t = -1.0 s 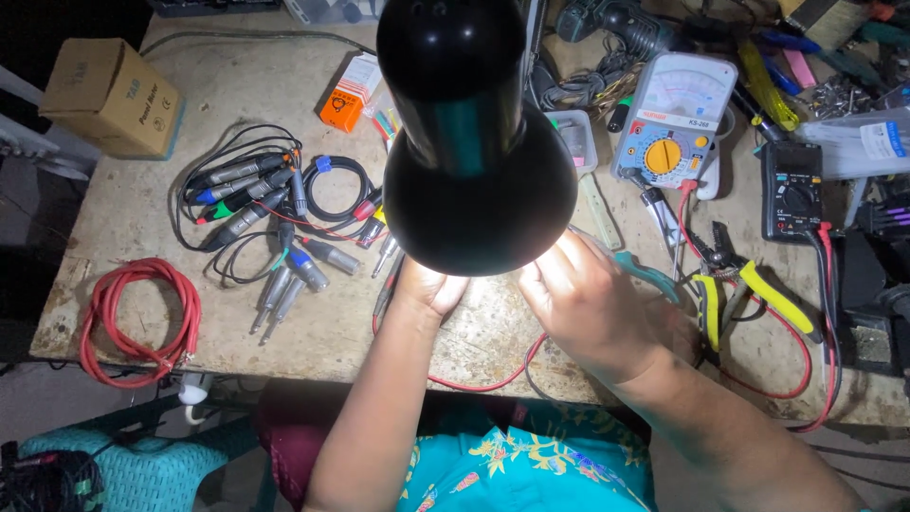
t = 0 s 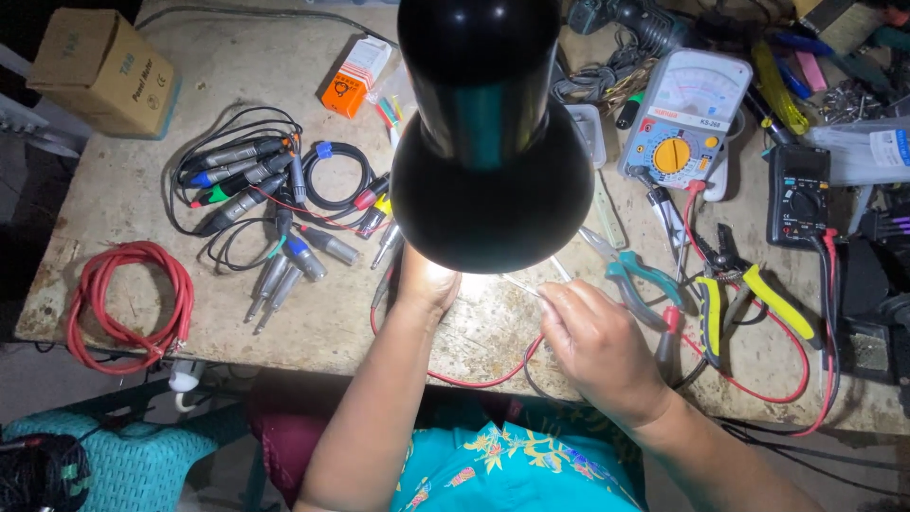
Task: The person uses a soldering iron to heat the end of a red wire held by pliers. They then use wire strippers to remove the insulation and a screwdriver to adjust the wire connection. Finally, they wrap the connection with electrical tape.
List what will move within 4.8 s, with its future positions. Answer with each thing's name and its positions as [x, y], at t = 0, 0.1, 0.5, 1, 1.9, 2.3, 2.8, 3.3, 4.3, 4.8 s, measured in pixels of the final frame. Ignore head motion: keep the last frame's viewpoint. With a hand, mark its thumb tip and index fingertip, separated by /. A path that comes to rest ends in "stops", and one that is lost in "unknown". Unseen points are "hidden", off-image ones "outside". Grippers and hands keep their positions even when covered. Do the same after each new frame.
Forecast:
perforated metal tweezers: [529, 290] [530, 292] [600, 257] [608, 250] [608, 250] [608, 250] [608, 250] [604, 246] [621, 234] [621, 234]
teal-handled needle-nose pliers: [628, 274] [628, 274] [628, 274] [628, 274] [628, 274] [628, 274] [628, 274] [641, 266] [680, 257] [680, 257]
right hand: [537, 304]/[533, 292] [542, 305]/[539, 294] [601, 262]/[606, 237] [529, 258]/[536, 253] [541, 242]/[530, 239] [529, 236]/[518, 238] [638, 190]/[631, 176] [627, 279]/[633, 252] [563, 353]/[571, 359] [570, 319]/[574, 309]

